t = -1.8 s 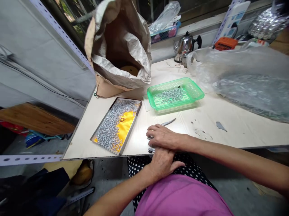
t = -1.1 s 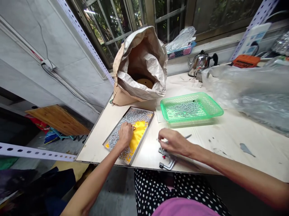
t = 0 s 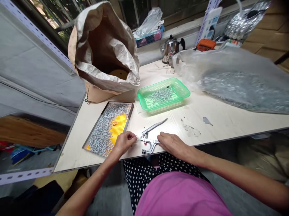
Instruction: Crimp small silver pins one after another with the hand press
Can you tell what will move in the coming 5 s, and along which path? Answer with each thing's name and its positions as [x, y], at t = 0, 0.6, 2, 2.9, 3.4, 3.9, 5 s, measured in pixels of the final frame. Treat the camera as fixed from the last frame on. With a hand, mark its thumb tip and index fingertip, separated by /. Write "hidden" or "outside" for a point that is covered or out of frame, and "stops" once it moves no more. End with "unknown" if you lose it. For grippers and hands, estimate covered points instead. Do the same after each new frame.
silver hand press pliers: [150, 139] [150, 139] [150, 139] [153, 135] [157, 134] [157, 133] [149, 140]
small silver pin: [138, 139] [143, 143] [145, 147] hidden hidden hidden hidden
left hand: [136, 139]/[135, 141] [142, 143]/[141, 145] [149, 149]/[143, 152] [157, 141]/[151, 129] [159, 137]/[156, 134] [162, 140]/[158, 130] [173, 177]/[173, 170]
right hand: [160, 143]/[161, 144] [161, 142]/[161, 144] [163, 146]/[156, 124] [162, 138]/[159, 128] [161, 135]/[162, 133] [162, 138]/[160, 126] [141, 148]/[143, 148]

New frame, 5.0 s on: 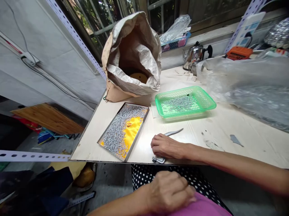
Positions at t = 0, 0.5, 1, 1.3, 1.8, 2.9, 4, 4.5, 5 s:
small silver pin: hidden hidden hidden hidden hidden [129, 133] [158, 154] stops
left hand: [194, 198]/[193, 189] [148, 153]/[150, 150] [152, 135]/[154, 135] [145, 99]/[145, 99] [140, 121]/[141, 123] [131, 131]/[128, 132] [161, 154]/[156, 157] [162, 157]/[156, 159] [162, 157]/[155, 160]
right hand: [155, 154]/[157, 155] [156, 145]/[157, 147] [167, 137]/[165, 139] [177, 142]/[173, 144] [175, 153]/[173, 154] [130, 129]/[131, 132] [174, 153]/[176, 155] [174, 151]/[176, 153] [176, 156]/[171, 134]

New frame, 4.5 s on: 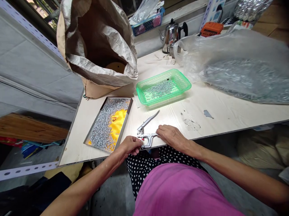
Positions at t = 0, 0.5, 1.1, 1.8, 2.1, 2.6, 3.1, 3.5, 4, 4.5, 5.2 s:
silver hand press pliers: [148, 133] [148, 133] [148, 132] [157, 130] [155, 129] [144, 134] [144, 136] [136, 133] [138, 137] [147, 131] [148, 130]
small silver pin: hidden hidden hidden hidden hidden hidden hidden hidden hidden [139, 136] [144, 139]
left hand: [147, 143]/[142, 145] [147, 143]/[141, 147] [142, 139]/[140, 145] [157, 133]/[154, 131] [154, 134]/[151, 126] [162, 154]/[160, 140] [165, 155]/[161, 144] [166, 157]/[162, 147] [117, 136]/[118, 137] [139, 136]/[138, 139] [145, 138]/[143, 142]
right hand: [157, 135]/[159, 136] [159, 139]/[153, 121] [158, 135]/[156, 125] [161, 131]/[161, 131] [161, 136]/[161, 127] [158, 127]/[159, 125] [136, 139]/[139, 139] [124, 142]/[126, 144] [148, 113]/[148, 110] [157, 130]/[158, 132] [158, 129]/[159, 132]

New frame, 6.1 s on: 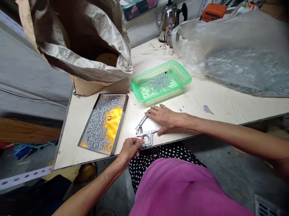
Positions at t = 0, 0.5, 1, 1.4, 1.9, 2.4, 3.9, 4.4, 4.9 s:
silver hand press pliers: [147, 131] [147, 131] [156, 127] [158, 128] [145, 132] [146, 136] [141, 134] [145, 133] [146, 133]
small silver pin: hidden hidden hidden hidden hidden hidden hidden [134, 134] [139, 139]
left hand: [145, 140]/[143, 146] [143, 138]/[141, 142] [157, 133]/[156, 119] [160, 130]/[157, 129] [168, 146]/[167, 135] [172, 170]/[171, 160] [127, 127]/[127, 127] [132, 136]/[134, 138] [140, 137]/[138, 141]
right hand: [158, 134]/[146, 117] [157, 131]/[155, 123] [165, 133]/[159, 120] [161, 129]/[164, 130] [162, 121]/[162, 119] [139, 142]/[142, 142] [148, 134]/[148, 133] [159, 138]/[160, 139] [160, 137]/[161, 138]

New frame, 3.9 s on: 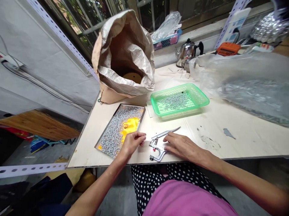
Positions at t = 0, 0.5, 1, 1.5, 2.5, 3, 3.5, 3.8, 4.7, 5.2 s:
silver hand press pliers: [159, 146] [162, 146] [163, 146] [163, 145] [165, 146] [171, 145] [176, 142] [175, 141] [165, 148] [163, 149]
small silver pin: hidden [149, 145] [155, 151] [157, 154] [156, 155] hidden hidden hidden hidden hidden
left hand: [145, 137]/[145, 136] [147, 147]/[149, 149] [156, 149]/[154, 153] [158, 154]/[155, 158] [159, 155]/[155, 159] [169, 153]/[171, 139] [176, 148]/[172, 142] [175, 145]/[172, 141] [200, 189]/[195, 167] [132, 124]/[134, 126]
right hand: [166, 147]/[166, 146] [176, 154]/[177, 156] [177, 154]/[178, 155] [176, 153]/[178, 154] [173, 152]/[171, 137] [179, 154]/[173, 138] [180, 145]/[181, 142] [178, 143]/[178, 140] [158, 153]/[160, 153] [162, 116]/[161, 119]

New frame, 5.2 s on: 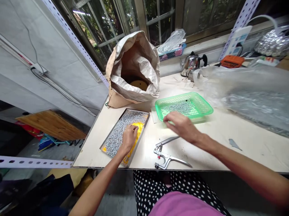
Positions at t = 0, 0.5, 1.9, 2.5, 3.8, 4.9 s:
silver hand press pliers: [165, 154] [166, 153] [166, 151] [167, 151] [169, 151] [178, 149]
left hand: [137, 128]/[138, 130] [137, 128]/[140, 130] [161, 156]/[157, 161] [162, 159]/[157, 164] [167, 158]/[165, 150] [181, 159]/[178, 147]
right hand: [165, 121]/[164, 124] [176, 142]/[175, 145] [175, 159]/[177, 161] [175, 160]/[175, 158] [175, 158]/[175, 148] [183, 159]/[183, 145]

